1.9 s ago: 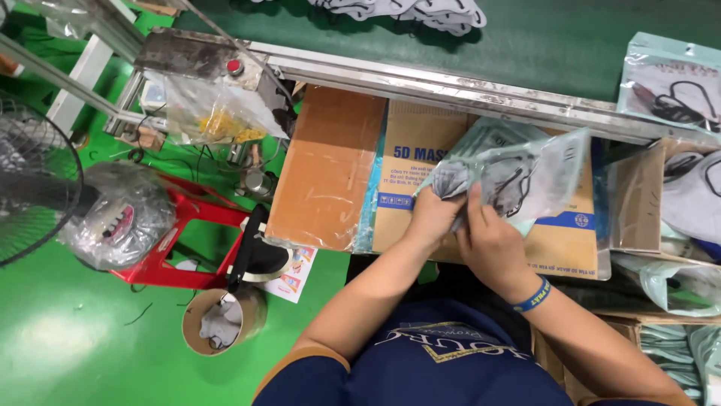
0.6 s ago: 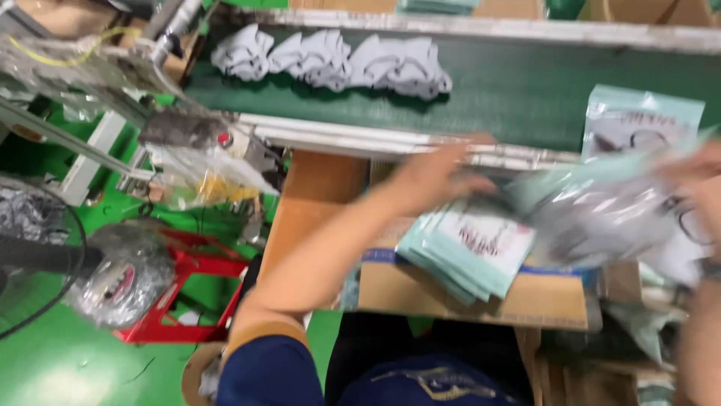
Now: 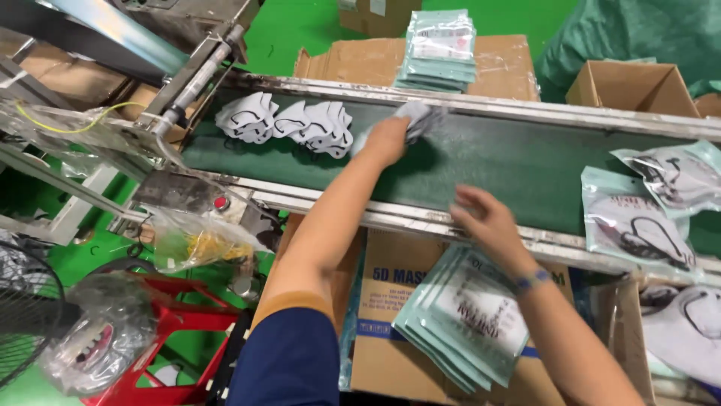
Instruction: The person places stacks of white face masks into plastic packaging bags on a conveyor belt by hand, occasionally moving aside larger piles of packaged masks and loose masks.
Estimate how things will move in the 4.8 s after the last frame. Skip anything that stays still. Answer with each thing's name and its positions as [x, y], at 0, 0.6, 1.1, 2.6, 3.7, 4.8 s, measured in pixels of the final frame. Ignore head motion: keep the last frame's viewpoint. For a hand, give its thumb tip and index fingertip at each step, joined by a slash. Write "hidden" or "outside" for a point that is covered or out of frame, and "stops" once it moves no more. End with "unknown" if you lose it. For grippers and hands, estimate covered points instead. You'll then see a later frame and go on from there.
stack of white face masks: [408, 122] [364, 306] [309, 325] [325, 321] [441, 397] [463, 335]
mint green plastic mask bag: [479, 310] [479, 310] [479, 310] [479, 310] [488, 286] [486, 322]
left hand: [407, 138]/[411, 127] [352, 291]/[329, 218] [294, 354]/[273, 284] [318, 326]/[310, 303] [423, 378]/[437, 363] [445, 333]/[458, 327]
right hand: [457, 212]/[460, 190] [383, 310]/[384, 281] [344, 329]/[344, 310] [343, 333]/[327, 305] [470, 316]/[470, 304] [444, 362]/[445, 321]

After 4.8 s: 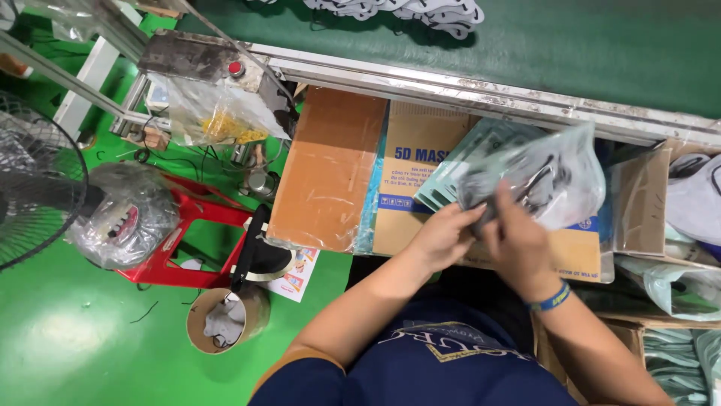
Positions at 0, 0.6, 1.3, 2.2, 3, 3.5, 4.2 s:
stack of white face masks: [513, 192] [523, 279] [707, 36] [707, 36] hidden hidden hidden
mint green plastic mask bag: [535, 180] [520, 265] [706, 31] [706, 31] hidden hidden hidden
stack of white face masks: [434, 14] [434, 14] outside [419, 140] [361, 220] [343, 203] [357, 214]
left hand: [481, 208]/[494, 203] [487, 243]/[481, 216] [415, 16]/outside [406, 193]/[409, 145] [350, 222]/[346, 200] [334, 222]/[336, 209] [349, 215]/[345, 191]
right hand: [485, 225]/[492, 184] [512, 243]/[509, 234] outside [421, 177]/[431, 139] [383, 219]/[371, 193] [388, 188]/[390, 180] [373, 212]/[359, 188]

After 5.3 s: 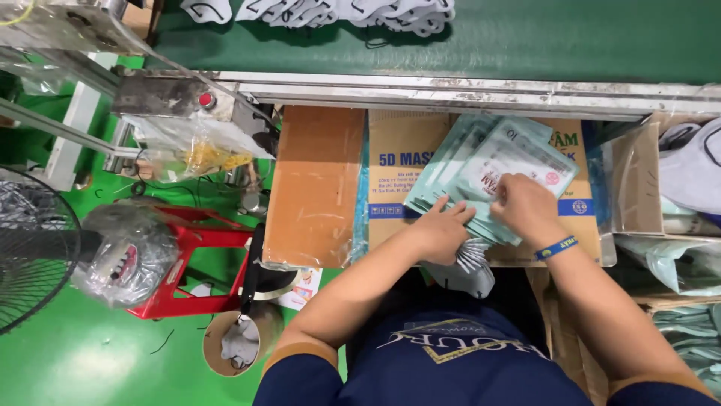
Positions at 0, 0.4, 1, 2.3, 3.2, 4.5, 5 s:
stack of white face masks: [467, 266] [465, 228] [510, 232] [648, 33] stops
mint green plastic mask bag: [518, 167] [512, 174] [500, 226] [649, 35] stops
stack of white face masks: [400, 14] [400, 14] [400, 14] [402, 16] [396, 176] [353, 225] [378, 227]
left hand: [446, 258]/[460, 242] [432, 224]/[454, 198] [473, 241]/[484, 226] [382, 44]/[419, 3] [387, 194]/[380, 120] [348, 243]/[338, 215] [363, 247]/[359, 224]
right hand: [494, 206]/[501, 196] [504, 180]/[489, 175] [460, 269]/[457, 234] [691, 62]/[717, 32] [397, 187]/[398, 143] [363, 256]/[351, 223] [384, 262]/[378, 239]

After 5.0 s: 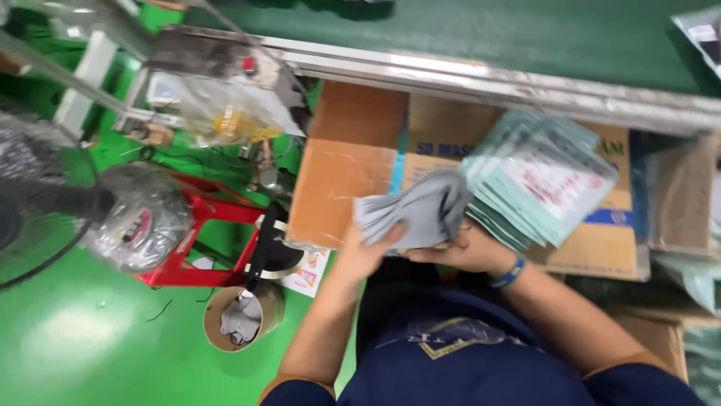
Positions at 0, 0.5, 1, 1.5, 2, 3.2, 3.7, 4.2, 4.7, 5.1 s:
stack of white face masks: [417, 212] [500, 248] [501, 205] [535, 190] [557, 263] outside hidden hidden hidden hidden
mint green plastic mask bag: [550, 183] [548, 164] [551, 180] [562, 174] [557, 251] outside stops
stack of white face masks: outside outside outside outside outside outside [444, 131] [370, 204] [384, 183] [381, 247]
left hand: [403, 232]/[397, 208] [489, 250]/[491, 224] [486, 213]/[497, 196] [505, 210]/[514, 197] [523, 251]/[512, 237] [469, 6]/outside [453, 187]/[457, 118] [364, 217]/[357, 184] [366, 216]/[353, 180] [370, 229]/[373, 202]
right hand: [423, 249]/[416, 225] [514, 204]/[523, 198] [560, 184]/[540, 176] [528, 207]/[538, 170] [553, 246]/[542, 227] [516, 83]/[546, 31] [441, 157]/[461, 122] [385, 206]/[384, 189] [383, 210]/[371, 194] [428, 237]/[420, 208]

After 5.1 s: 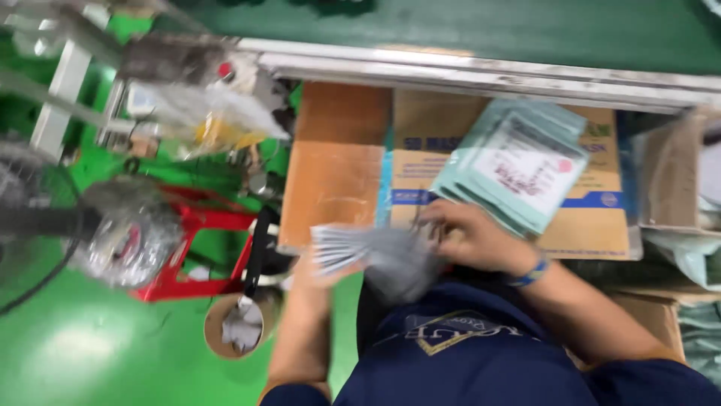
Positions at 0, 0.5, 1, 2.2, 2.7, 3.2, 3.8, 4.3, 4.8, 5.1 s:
stack of white face masks: [381, 257] [477, 264] [487, 257] [524, 306] [508, 280] [673, 37] hidden hidden hidden hidden
mint green plastic mask bag: [530, 166] [525, 170] [537, 175] [531, 299] [524, 270] outside outside hidden hidden hidden
stack of white face masks: outside outside outside outside outside outside [441, 30] [392, 194] [360, 222] [368, 239]
left hand: [369, 240]/[371, 213] [464, 262]/[468, 240] [469, 245]/[479, 233] [519, 302]/[523, 291] [493, 248]/[486, 237] [326, 50]/outside [439, 69]/[429, 32] [397, 226]/[384, 159] [371, 251]/[353, 209] [365, 239]/[352, 205]
right hand: [427, 245]/[418, 217] [496, 221]/[505, 217] [507, 178]/[497, 172] [513, 286]/[500, 262] [533, 247]/[524, 239] [678, 118]/[685, 105] [419, 134]/[453, 57] [402, 206]/[401, 177] [378, 235]/[360, 190] [378, 241]/[358, 213]

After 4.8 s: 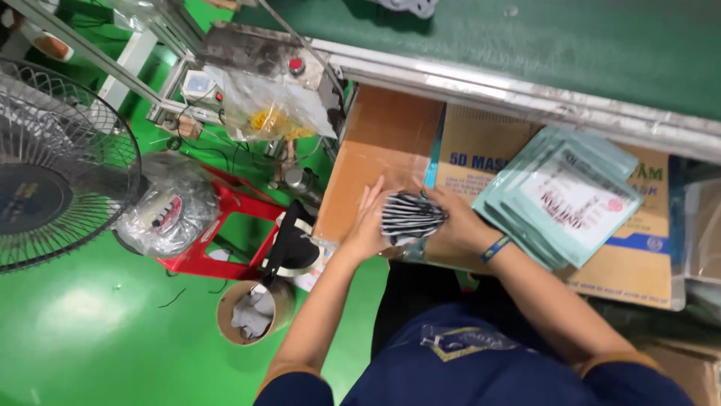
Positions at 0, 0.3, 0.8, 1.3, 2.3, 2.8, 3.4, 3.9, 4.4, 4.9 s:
stack of white face masks: [411, 217] [419, 234] [469, 217] [448, 215] [542, 211] [595, 268] [603, 314] [610, 292] outside outside
mint green plastic mask bag: [575, 201] [575, 201] [575, 201] [584, 202] [627, 195] [570, 265] [591, 302] [605, 275] outside outside
stack of white face masks: [408, 6] [408, 6] [408, 6] [408, 6] [408, 6] [408, 6] [408, 6] [408, 6] outside [497, 43]
left hand: [412, 247]/[402, 202] [409, 234]/[402, 198] [443, 268]/[425, 197] [419, 215]/[429, 191] [503, 199]/[517, 185] [519, 278]/[533, 289] [538, 290]/[545, 251] [581, 251]/[574, 228] [386, 34]/outside [493, 58]/[482, 12]
right hand: [423, 232]/[413, 184] [423, 238]/[408, 207] [445, 243]/[437, 232] [601, 208]/[599, 198] [579, 202]/[572, 181] [533, 311]/[511, 267] [575, 299]/[570, 284] [634, 246]/[621, 235] outside [476, 134]/[538, 37]

